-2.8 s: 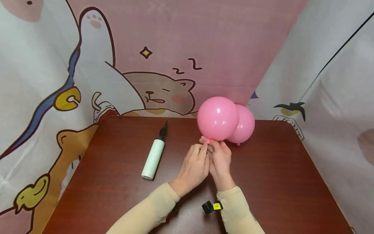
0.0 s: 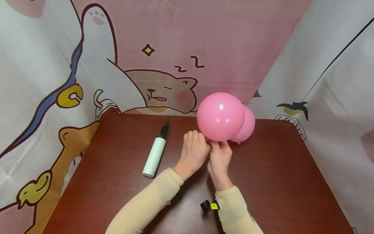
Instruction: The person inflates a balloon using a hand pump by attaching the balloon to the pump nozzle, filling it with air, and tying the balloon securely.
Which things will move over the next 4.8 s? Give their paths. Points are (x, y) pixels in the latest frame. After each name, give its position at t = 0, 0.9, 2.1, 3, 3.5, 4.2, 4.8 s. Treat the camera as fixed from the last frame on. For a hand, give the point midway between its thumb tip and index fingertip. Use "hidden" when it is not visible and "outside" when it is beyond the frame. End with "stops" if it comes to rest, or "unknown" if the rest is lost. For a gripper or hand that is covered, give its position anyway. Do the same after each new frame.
pink balloon: (220, 117) (220, 117) (216, 119) (211, 121) (210, 122) (209, 125) (205, 128)
left hand: (207, 140) (209, 140) (209, 142) (201, 141) (204, 145) (198, 145) (188, 140)
right hand: (215, 135) (215, 137) (212, 139) (207, 142) (208, 143) (201, 147) (198, 150)

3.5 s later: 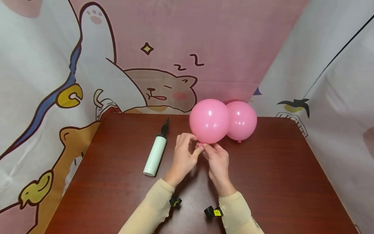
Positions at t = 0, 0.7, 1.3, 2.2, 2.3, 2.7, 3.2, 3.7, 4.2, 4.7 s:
pink balloon: (210, 121) (209, 123) (206, 127) (204, 125) (199, 122) (194, 119) (200, 124) (206, 129) (210, 135) (224, 132)
left hand: (205, 144) (198, 144) (189, 139) (202, 150) (201, 150) (199, 146) unknown
right hand: (208, 142) (201, 146) (199, 149) (202, 148) (202, 148) (204, 148) (213, 150) (212, 142) (221, 140) (233, 139)

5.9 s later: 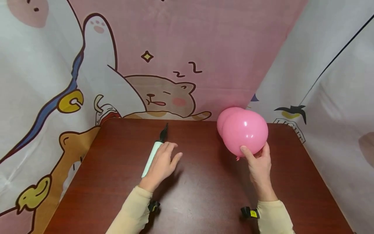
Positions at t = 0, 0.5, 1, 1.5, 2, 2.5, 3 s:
pink balloon: (245, 133) (263, 132) (283, 131) (289, 133) (280, 137) (275, 139) (275, 139)
left hand: (184, 151) (166, 145) (152, 142) (145, 142) (144, 144) unknown
right hand: (255, 140) (273, 139) (293, 138) (298, 139) (291, 141) (287, 142) (290, 139)

